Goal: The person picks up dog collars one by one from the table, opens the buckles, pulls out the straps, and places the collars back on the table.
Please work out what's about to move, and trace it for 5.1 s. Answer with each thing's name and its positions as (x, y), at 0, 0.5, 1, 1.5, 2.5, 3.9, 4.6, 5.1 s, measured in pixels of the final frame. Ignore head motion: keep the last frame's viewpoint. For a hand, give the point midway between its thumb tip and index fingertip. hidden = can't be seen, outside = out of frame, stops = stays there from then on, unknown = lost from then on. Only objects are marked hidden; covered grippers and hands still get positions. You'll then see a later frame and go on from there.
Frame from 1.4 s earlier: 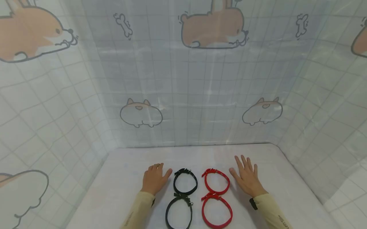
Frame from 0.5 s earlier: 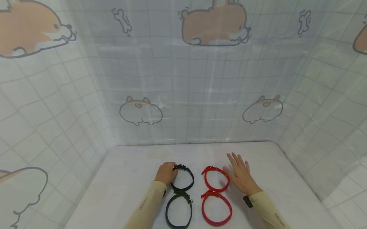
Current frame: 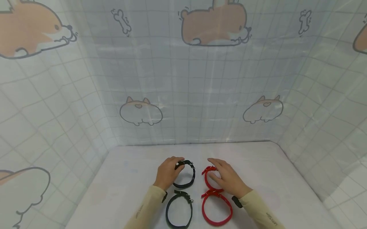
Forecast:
black dog collar: (184, 174) (193, 179) (195, 183) (195, 182) (194, 178) (196, 175) (196, 178) (198, 180)
left hand: (179, 164) (188, 171) (192, 176) (191, 176) (189, 176) (193, 177) (193, 177) (195, 181)
right hand: (203, 169) (193, 172) (192, 176) (194, 176) (195, 174) (195, 175) stops

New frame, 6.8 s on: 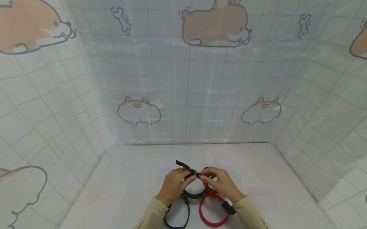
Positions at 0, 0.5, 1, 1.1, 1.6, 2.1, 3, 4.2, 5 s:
black dog collar: (194, 181) (194, 182) (197, 185) (197, 185) (196, 186) (194, 186) (191, 181) (192, 156) (191, 157)
left hand: (190, 178) (187, 177) (188, 179) (188, 178) (188, 178) (186, 177) (175, 161) (158, 148) (152, 149)
right hand: (195, 178) (195, 178) (195, 178) (195, 178) (193, 179) (193, 179) (204, 165) (219, 150) (218, 155)

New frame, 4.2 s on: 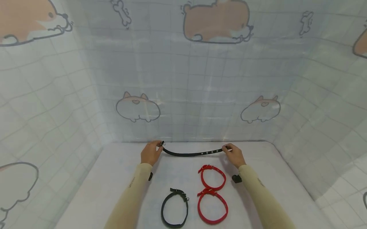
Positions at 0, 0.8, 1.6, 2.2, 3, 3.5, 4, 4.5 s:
red dog collar: (213, 177) (213, 177) (215, 186) (207, 178) (195, 178) (193, 176) (193, 175) (197, 173)
left hand: (157, 146) (151, 147) (169, 159) (183, 161) (191, 170) stops
right hand: (218, 148) (217, 153) (205, 171) (200, 161) (191, 171) (192, 168) (192, 171) (194, 168)

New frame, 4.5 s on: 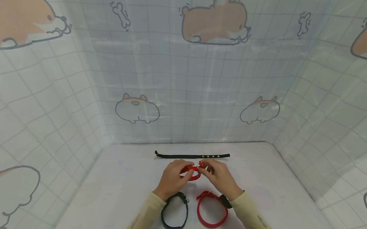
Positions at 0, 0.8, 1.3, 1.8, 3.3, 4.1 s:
red dog collar: (193, 172) (195, 171) (200, 177) (197, 176) (197, 179) (197, 183)

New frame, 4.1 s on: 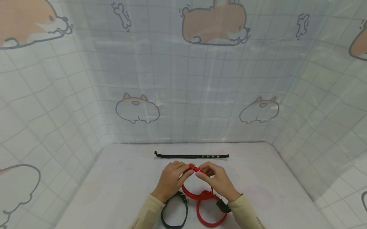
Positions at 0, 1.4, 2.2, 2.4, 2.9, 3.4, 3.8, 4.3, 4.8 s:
red dog collar: (197, 182) (193, 164) (192, 167) stops
dark green dog collar: (174, 211) (174, 211) (174, 211) (174, 211) (174, 211) (174, 207) (174, 207) (175, 192) (184, 188)
left hand: (188, 172) (167, 152) (157, 154) (152, 158) (150, 160) (172, 196) (171, 196) (173, 180) (183, 180)
right hand: (193, 174) (211, 156) (219, 161) (224, 167) (223, 165) (213, 164) (201, 172) (189, 176) (184, 180)

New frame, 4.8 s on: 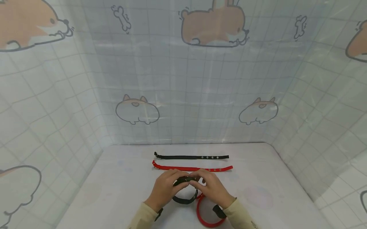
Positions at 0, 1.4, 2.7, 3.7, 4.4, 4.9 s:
dark green dog collar: (185, 190) (190, 188) (191, 182) (192, 180) (196, 183) (195, 183)
left hand: (184, 182) (186, 183) (190, 179) (186, 181) (191, 184) (187, 180)
right hand: (184, 182) (188, 185) (190, 178) (191, 180) (188, 178) (191, 180)

